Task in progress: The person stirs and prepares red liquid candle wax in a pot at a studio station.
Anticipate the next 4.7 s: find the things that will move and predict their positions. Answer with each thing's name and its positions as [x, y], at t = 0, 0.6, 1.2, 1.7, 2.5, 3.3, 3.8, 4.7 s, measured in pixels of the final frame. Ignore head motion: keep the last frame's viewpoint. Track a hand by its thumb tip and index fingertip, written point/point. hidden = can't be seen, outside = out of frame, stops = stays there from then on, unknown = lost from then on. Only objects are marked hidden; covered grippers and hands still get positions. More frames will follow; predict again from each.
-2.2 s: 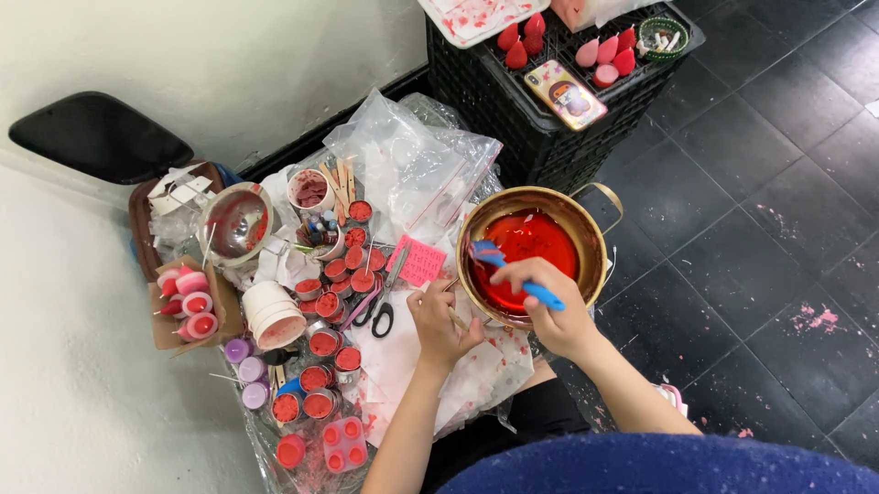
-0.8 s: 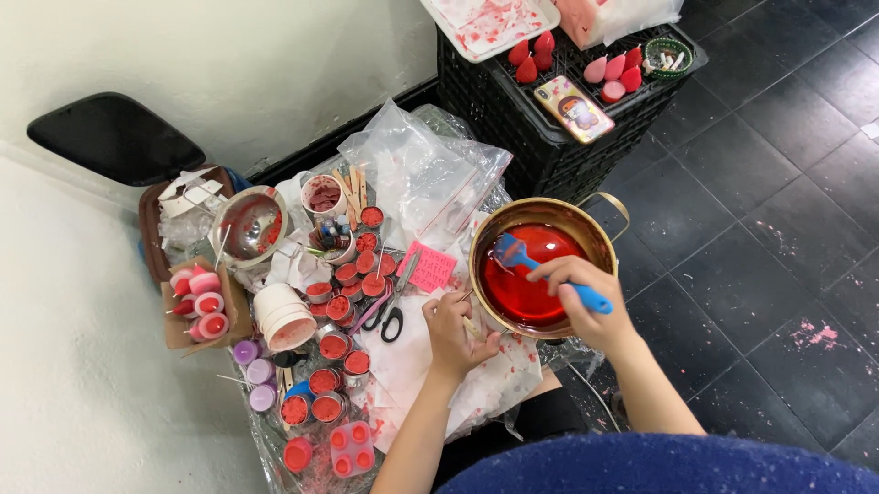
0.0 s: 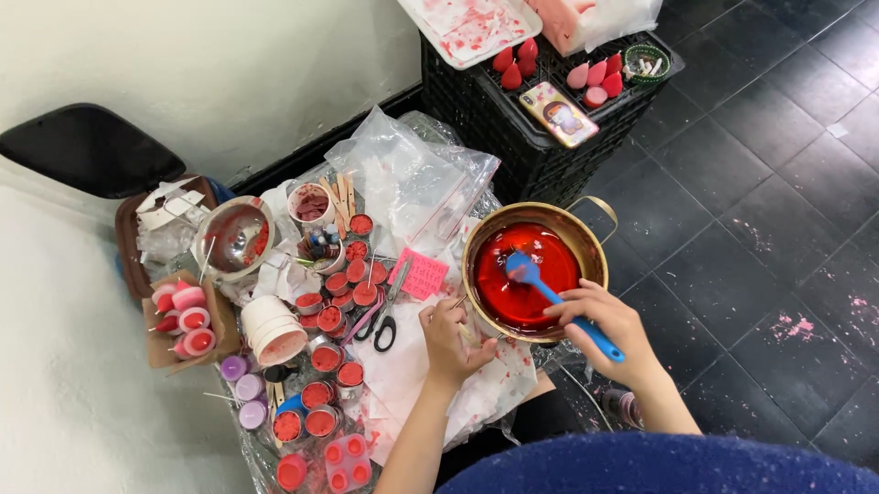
blue silicone spatula: [560, 305] [608, 297] [608, 298] [550, 266] [542, 273] [561, 285] [600, 276] [597, 212]
left hand: [500, 340]/[465, 317] [501, 342]/[466, 319] [510, 353]/[474, 317] [525, 363]/[490, 345] [513, 353]/[493, 342] [526, 364]/[501, 346] [525, 361]/[502, 346] [521, 359]/[497, 344]
right hand: [567, 324]/[566, 320] [663, 282]/[630, 300] [614, 299]/[619, 297] [539, 285]/[542, 271] [535, 288]/[537, 282] [539, 315]/[551, 303] [604, 280]/[601, 283] [597, 214]/[599, 203]

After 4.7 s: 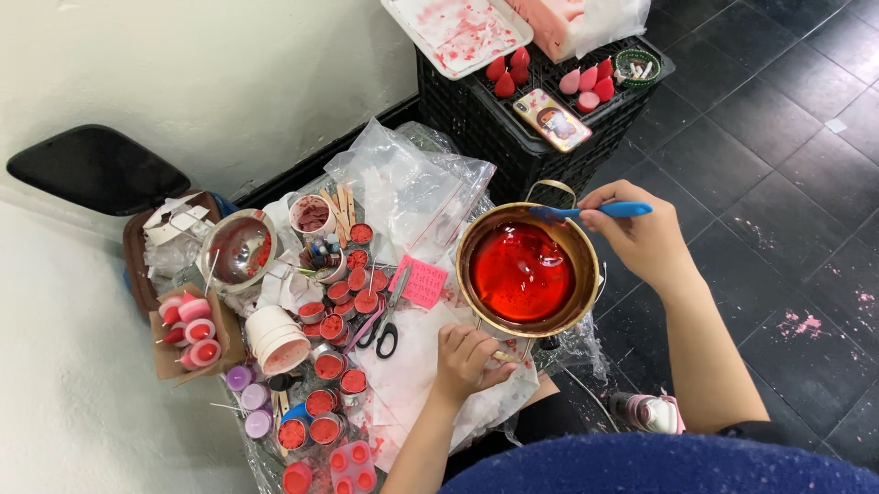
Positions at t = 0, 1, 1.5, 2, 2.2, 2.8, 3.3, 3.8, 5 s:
blue silicone spatula: [588, 213] [609, 232] [590, 263] [619, 252] [613, 245] [590, 229] [605, 230] [585, 222] [573, 241]
left hand: [518, 361]/[495, 347] [518, 360]/[492, 348] [523, 363]/[493, 349] [527, 344]/[497, 351] [515, 342]/[503, 353] stops
right hand: [587, 215]/[589, 203] [617, 225]/[615, 217] [587, 271]/[592, 262] [617, 249]/[626, 243] [607, 243]/[620, 236] [589, 226]/[597, 221] [601, 225]/[610, 221] [586, 216]/[593, 214] [567, 243]/[577, 238]

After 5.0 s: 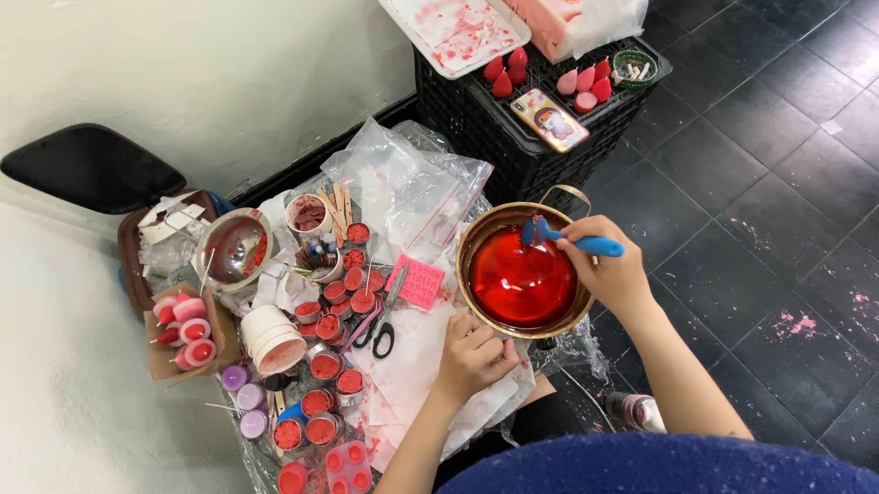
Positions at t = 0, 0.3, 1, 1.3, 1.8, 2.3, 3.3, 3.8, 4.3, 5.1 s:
blue silicone spatula: [569, 239] [559, 229] [574, 222] [554, 223] [535, 247] [546, 275] [584, 281] [566, 295] [581, 281] [580, 244]
left hand: [509, 343]/[494, 357] [505, 343]/[489, 361] [505, 344]/[488, 358] [503, 345]/[486, 361] [507, 344]/[493, 358] [522, 350]/[502, 348] [519, 353]/[505, 342] [513, 348]/[499, 346] stops
right hand: [562, 240]/[572, 235] [551, 230]/[563, 225] [572, 219]/[578, 213] [554, 224]/[556, 220] [536, 252]/[536, 251] [563, 291]/[554, 285] [601, 278]/[586, 291] [590, 285]/[578, 306] [610, 264]/[589, 289] [593, 238]/[584, 235]

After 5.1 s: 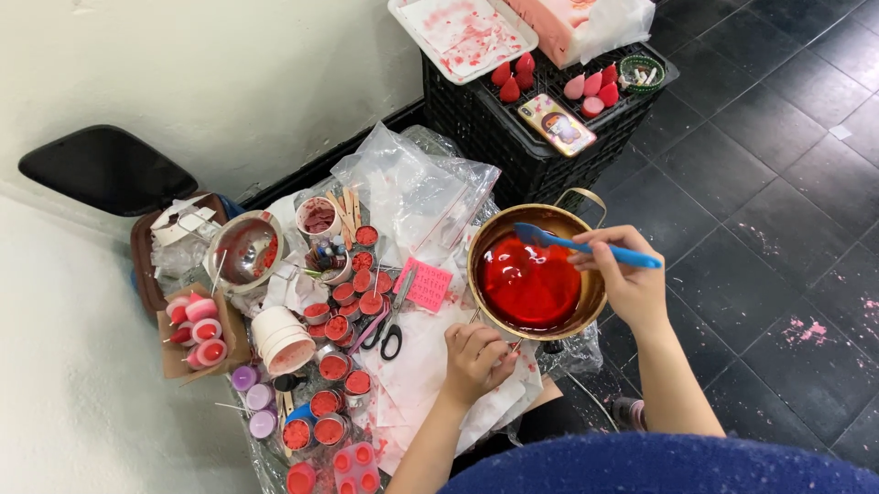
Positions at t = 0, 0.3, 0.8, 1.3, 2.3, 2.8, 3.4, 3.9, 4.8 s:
blue silicone spatula: [585, 248] [566, 236] [534, 253] [541, 248] [547, 288] [572, 285] [619, 299] [582, 289] [610, 280]
left hand: [516, 351]/[503, 352] [516, 349]/[499, 357] [510, 347]/[498, 357] [510, 349]/[499, 358] [508, 347]/[494, 358] [514, 349]/[500, 356] [498, 343]/[484, 348] [518, 354]/[490, 353] [521, 354]/[493, 355]
right hand: [598, 242]/[589, 240] [581, 230]/[569, 227] [544, 255]/[533, 256] [553, 247]/[539, 249] [576, 284]/[559, 298] [592, 290]/[573, 299] [648, 279]/[626, 308] [594, 284]/[585, 303] [642, 262]/[611, 288]

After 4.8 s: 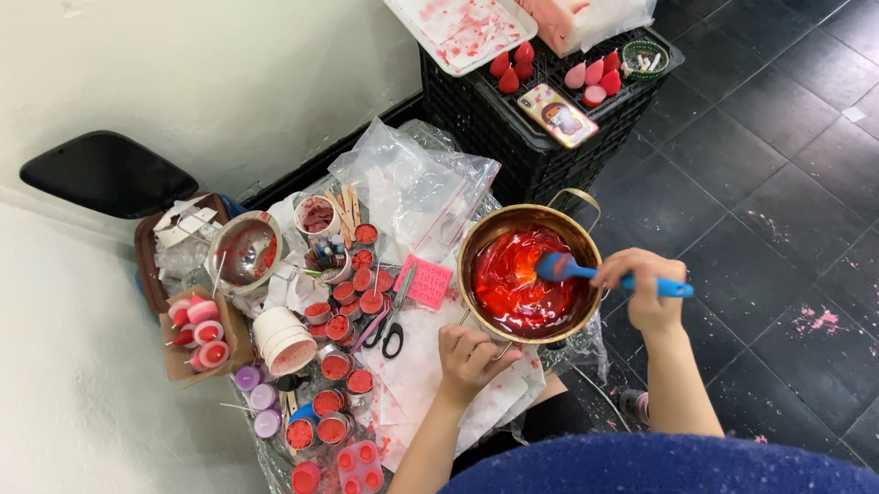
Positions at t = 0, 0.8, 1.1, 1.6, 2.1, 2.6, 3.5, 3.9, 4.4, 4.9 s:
blue silicone spatula: [610, 277] [586, 288] [597, 283] [610, 271] [613, 266] [585, 248] [593, 246] [586, 241] [607, 250] [595, 263]
left hand: [522, 352]/[493, 354] [521, 350]/[492, 355] [522, 352]/[492, 357] [515, 365]/[510, 353] [527, 364]/[521, 352] [528, 363]/[519, 354] [531, 360]/[505, 355] [528, 357]/[501, 356] stops
right hand: [642, 259]/[611, 285] [598, 275]/[592, 300] [607, 271]/[597, 292] [619, 276]/[617, 269] [612, 266]/[617, 259] [587, 251]/[591, 246] [600, 246]/[604, 230] [595, 252]/[587, 236] [611, 245]/[616, 232] [623, 272]/[618, 268]

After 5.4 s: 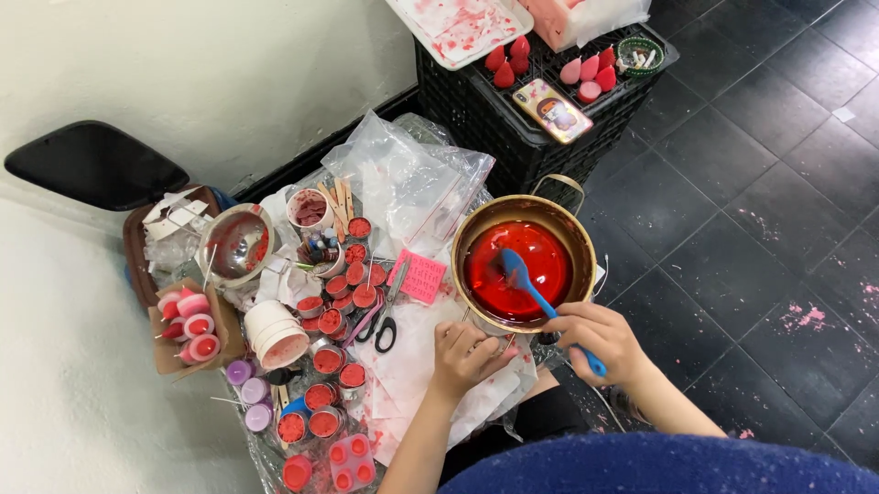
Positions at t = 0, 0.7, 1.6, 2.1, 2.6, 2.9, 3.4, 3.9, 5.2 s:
blue silicone spatula: [549, 310] [579, 278] [586, 272] [591, 268] [591, 282] [593, 279] [591, 257] [582, 242] [584, 234]
left hand: [516, 347]/[493, 350] [478, 329]/[469, 334] [362, 324]/[364, 318] [354, 367]/[353, 359] [398, 284]/[395, 286] [354, 397]/[354, 388] [289, 477]/[287, 468] [278, 423]/[272, 417] [273, 433]/[259, 430]
right hand: [573, 344]/[568, 342] [651, 277]/[618, 288] [671, 275]/[627, 279] [674, 280]/[635, 288] [679, 289]/[638, 299] [677, 281]/[637, 292] [670, 276]/[637, 271] [653, 249]/[625, 248] [630, 243]/[622, 237]

